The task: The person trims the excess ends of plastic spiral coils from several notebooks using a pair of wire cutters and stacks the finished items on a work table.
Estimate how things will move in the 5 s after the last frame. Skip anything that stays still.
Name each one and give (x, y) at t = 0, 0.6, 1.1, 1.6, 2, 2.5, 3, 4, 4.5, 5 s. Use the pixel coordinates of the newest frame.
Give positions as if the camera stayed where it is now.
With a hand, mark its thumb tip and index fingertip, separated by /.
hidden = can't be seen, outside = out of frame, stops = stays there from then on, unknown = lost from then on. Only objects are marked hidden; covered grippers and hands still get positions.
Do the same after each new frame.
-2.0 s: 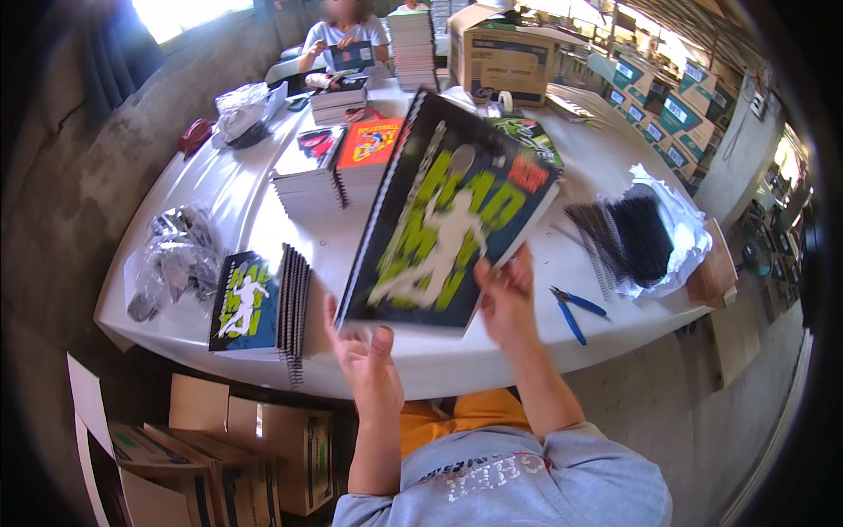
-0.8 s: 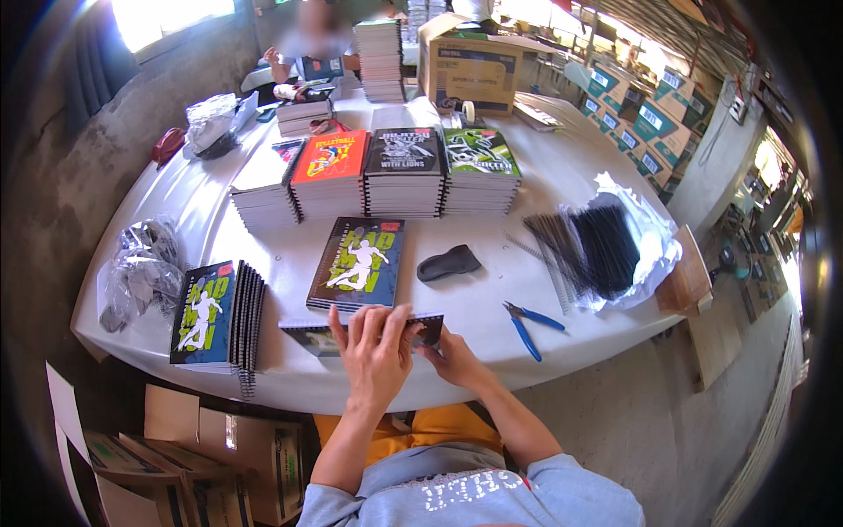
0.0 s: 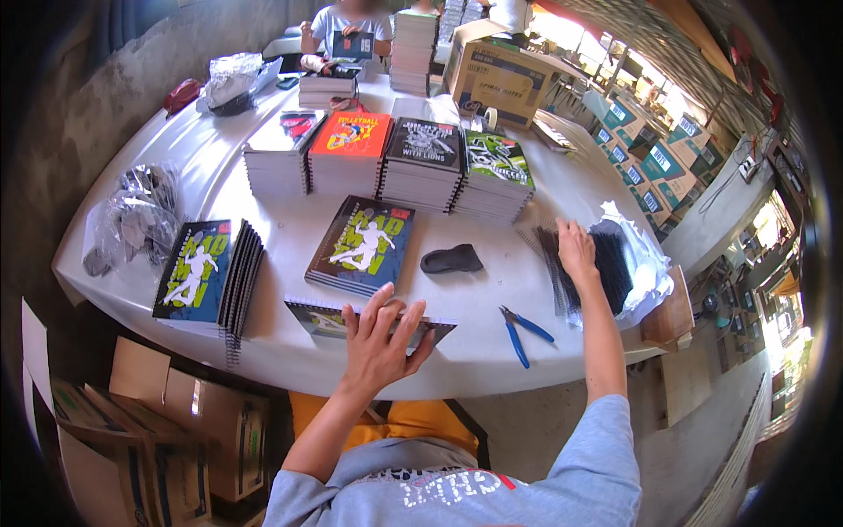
badminton cover notebook: (369, 325) (354, 317) (358, 313) (355, 315) (357, 312) (357, 311) (354, 307) (358, 314) stops
black rubber pad: (452, 260) (452, 260) (452, 260) (452, 260) (452, 260) (452, 260) (452, 260) (449, 260) (474, 246) (458, 306)
black plastic spiral coil: hidden (478, 315) (473, 319) (471, 315) (474, 318) (475, 314) (477, 322) (478, 343) (477, 350) (473, 349)
left hand: (428, 332)/(422, 304) (438, 327)/(421, 303) (440, 323)/(427, 290) (438, 320)/(429, 284) (443, 321)/(431, 292) (447, 318)/(427, 302) (443, 316)/(419, 309) (428, 344)/(405, 320) (435, 335)/(399, 320) (437, 343)/(401, 327)
right hand: (565, 233)/(562, 221) (472, 317)/(458, 298) (458, 317)/(444, 308) (454, 305)/(438, 310) (456, 291)/(439, 302) (454, 294)/(440, 303) (459, 314)/(442, 310) (470, 272)/(459, 256) (475, 265)/(463, 254) (456, 309)/(441, 300)

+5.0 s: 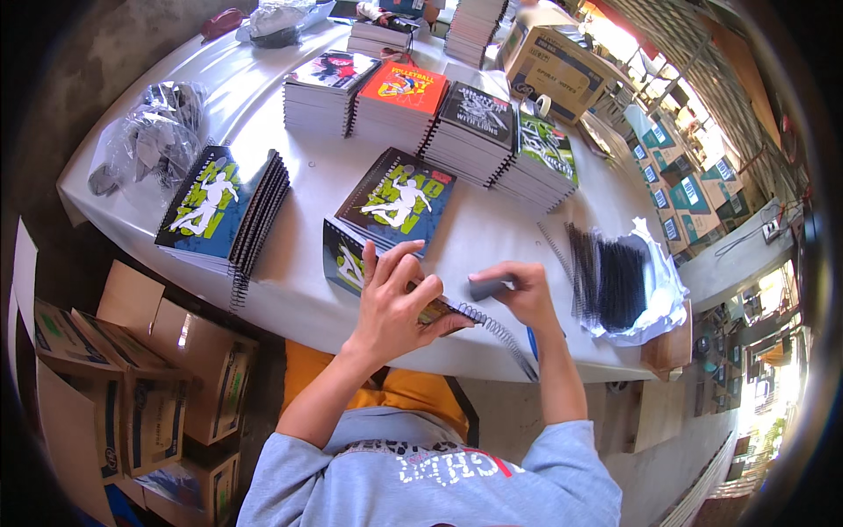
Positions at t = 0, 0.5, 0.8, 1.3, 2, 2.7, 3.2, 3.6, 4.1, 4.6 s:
badminton cover notebook: (385, 279) (378, 281) (375, 278) (409, 301) (410, 300) (423, 309) (421, 278) (473, 255) (475, 250) (426, 266)
black rubber pad: (490, 286) (522, 302) (456, 270) (506, 275) (438, 270) (378, 256) (511, 249) stops
blue-handled wire cutters: (532, 340) (532, 340) (532, 340) (532, 340) (532, 340) (532, 340) (532, 340) (516, 326) (466, 328) (520, 317)
black plastic spiral coil: (502, 335) (496, 325) (470, 304) (454, 294) (450, 300) (447, 304) (439, 243) (484, 247) (485, 240) (441, 220)
left hand: (466, 321)/(432, 297) (466, 324)/(436, 249) (460, 320)/(423, 233) (424, 293)/(377, 255) (415, 288)/(359, 237) (415, 303)/(350, 244) (374, 240)/(361, 243) (431, 276)/(422, 252) (429, 281)/(439, 259) (356, 242)/(324, 204)
right hand: (487, 288)/(474, 277) (481, 298)/(475, 284) (457, 273)/(446, 265) (466, 275)/(456, 260) (426, 268)/(411, 255) (397, 256)/(382, 238) (524, 319)/(552, 286) (493, 336)/(508, 300) (456, 337)/(446, 300) (511, 322)/(529, 303)

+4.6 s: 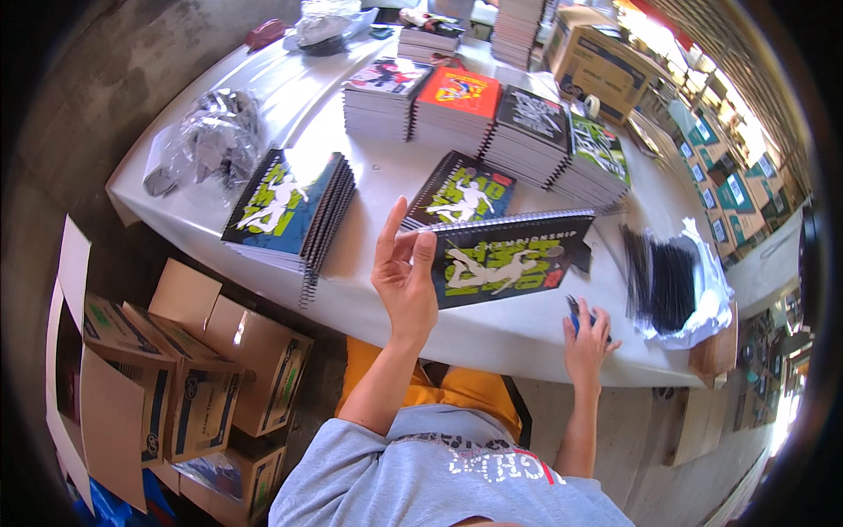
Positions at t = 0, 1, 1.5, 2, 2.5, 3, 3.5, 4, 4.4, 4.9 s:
badminton cover notebook: (501, 261) (294, 118) (273, 192) (281, 201) stops
badminton cover notebook: (461, 195) (461, 195) (461, 195) (461, 195) (485, 210) (519, 236) (469, 274) (468, 285) (463, 288) (477, 300)
black plastic spiral coil: (514, 219) (366, 204) (319, 202) (325, 223) (315, 215) (315, 215) (315, 215) hidden hidden hidden
black plastic spiral coil: hidden hidden hidden hidden hidden hidden hidden (645, 267) (567, 313) (563, 316)
left hand: (432, 240)/(400, 204) (245, 240)/(215, 237) (242, 221)/(232, 219) (243, 226)/(236, 221) (296, 226)/(246, 214) (485, 206)/(457, 163) (463, 274)/(503, 259) (489, 290)/(502, 263) (504, 298)/(508, 266) (466, 292)/(387, 215)
right hand: (569, 322)/(586, 303) (247, 151)/(220, 137) (309, 155)/(320, 136) (324, 163)/(339, 147) (498, 209)/(537, 195) (526, 259)/(540, 237) (617, 259)/(634, 255) (655, 243)/(655, 224) (536, 307)/(548, 258) (554, 318)/(544, 287)

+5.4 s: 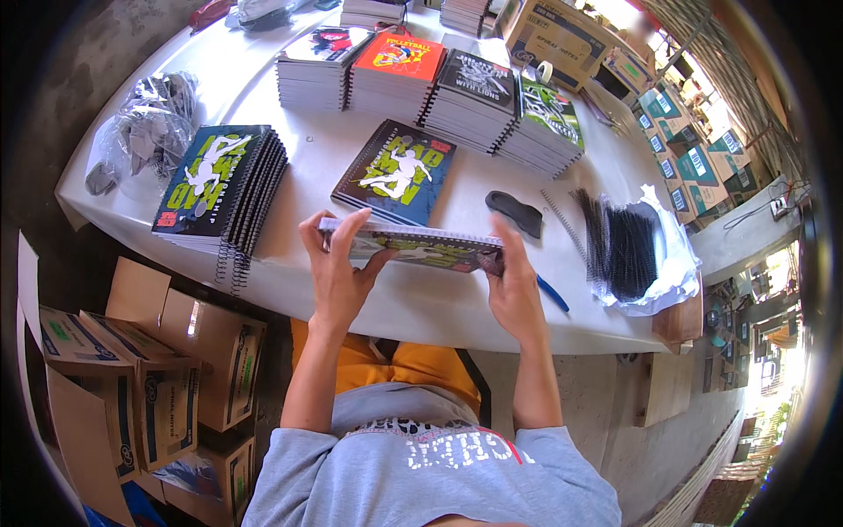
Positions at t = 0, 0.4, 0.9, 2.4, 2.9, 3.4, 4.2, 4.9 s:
black rubber pad: (514, 213) (514, 213) (514, 213) (514, 213) (514, 213) (514, 213) (570, 255) (513, 293)
black plastic spiral coil: (498, 265) (486, 259) (500, 247) (528, 256) (522, 272) (520, 263) (523, 303) (544, 315)
left hand: (387, 254)/(350, 207) (409, 251)/(376, 201) (463, 243)/(471, 225) (474, 263)/(461, 245) (477, 260)/(459, 234) (472, 258)/(449, 235) (482, 280)/(446, 254) (477, 289)/(455, 228)
right hand: (491, 264)/(491, 219) (494, 264)/(488, 217) (491, 254)/(497, 219) (508, 253)/(500, 242) (500, 280)/(487, 267) (511, 267)/(493, 250) (528, 252)/(524, 238) (500, 271)/(486, 263)

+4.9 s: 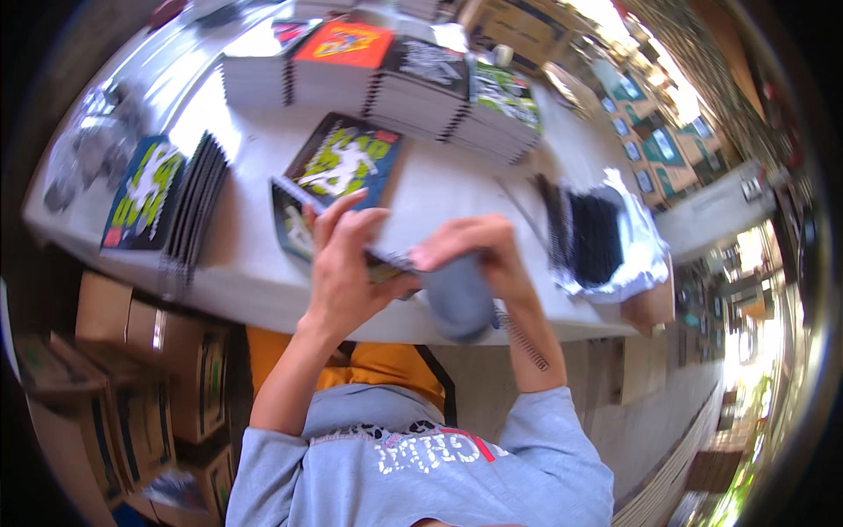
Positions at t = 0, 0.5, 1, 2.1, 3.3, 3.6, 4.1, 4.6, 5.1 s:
badminton cover notebook: (340, 235) (340, 248) (334, 254) (372, 277) (387, 281) (377, 278) (391, 227) (399, 219) (364, 219)
black rubber pad: (457, 292) (391, 236) (396, 217) (404, 233) (352, 245) (450, 166) (479, 186) stops
blue-handled wire cutters: (495, 290) (495, 290) (495, 290) (495, 290) (495, 290) (495, 290) (485, 278) (417, 301) (437, 294)
black plastic spiral coil: (494, 314) (465, 304) (449, 272) (430, 279) (400, 272) (410, 271) (413, 220) (411, 210) (378, 204)
left hand: (421, 288)/(388, 226) (404, 283)/(346, 198) (371, 262)/(313, 225) (375, 276)/(338, 238) (374, 272)/(301, 216) (341, 231)/(307, 213) (366, 243)/(322, 201) (365, 249)/(298, 215) (335, 232)/(233, 206)
right hand: (443, 268)/(424, 262) (409, 245)/(390, 229) (410, 227)/(388, 214) (408, 231)/(394, 225) (352, 223)/(332, 211) (466, 182)/(464, 159) (478, 292)/(493, 262) (408, 315)/(415, 270) (428, 307)/(432, 260)

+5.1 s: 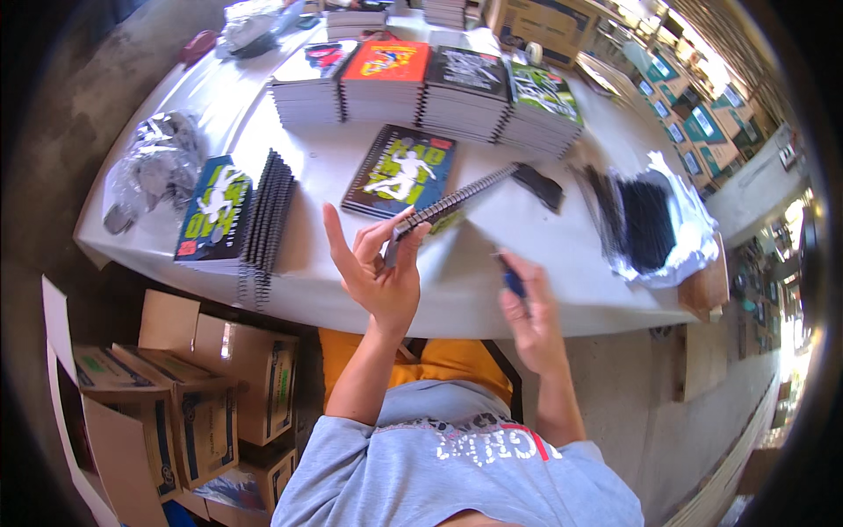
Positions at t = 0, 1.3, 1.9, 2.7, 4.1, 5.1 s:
badminton cover notebook: (445, 211) (229, 208) (223, 199) stops
badminton cover notebook: (402, 171) (402, 171) (411, 174) (465, 190) (401, 231) (403, 233)
blue-handled wire cutters: (511, 277) (559, 282) stops
black plastic spiral coil: (456, 198) (279, 226) (257, 208) stops
black plastic spiral coil: hidden hidden hidden hidden (529, 230) (542, 251)
left hand: (416, 227)/(323, 204) (185, 245)/(184, 233) (211, 259)/(168, 258) (397, 149)/(391, 131) (490, 245)/(471, 223) (477, 249)/(445, 220)
right hand: (502, 294)/(504, 251) (269, 146)/(271, 140) (435, 172)/(476, 144) (484, 259)/(525, 213) (519, 235)/(509, 216) (517, 241)/(511, 222)

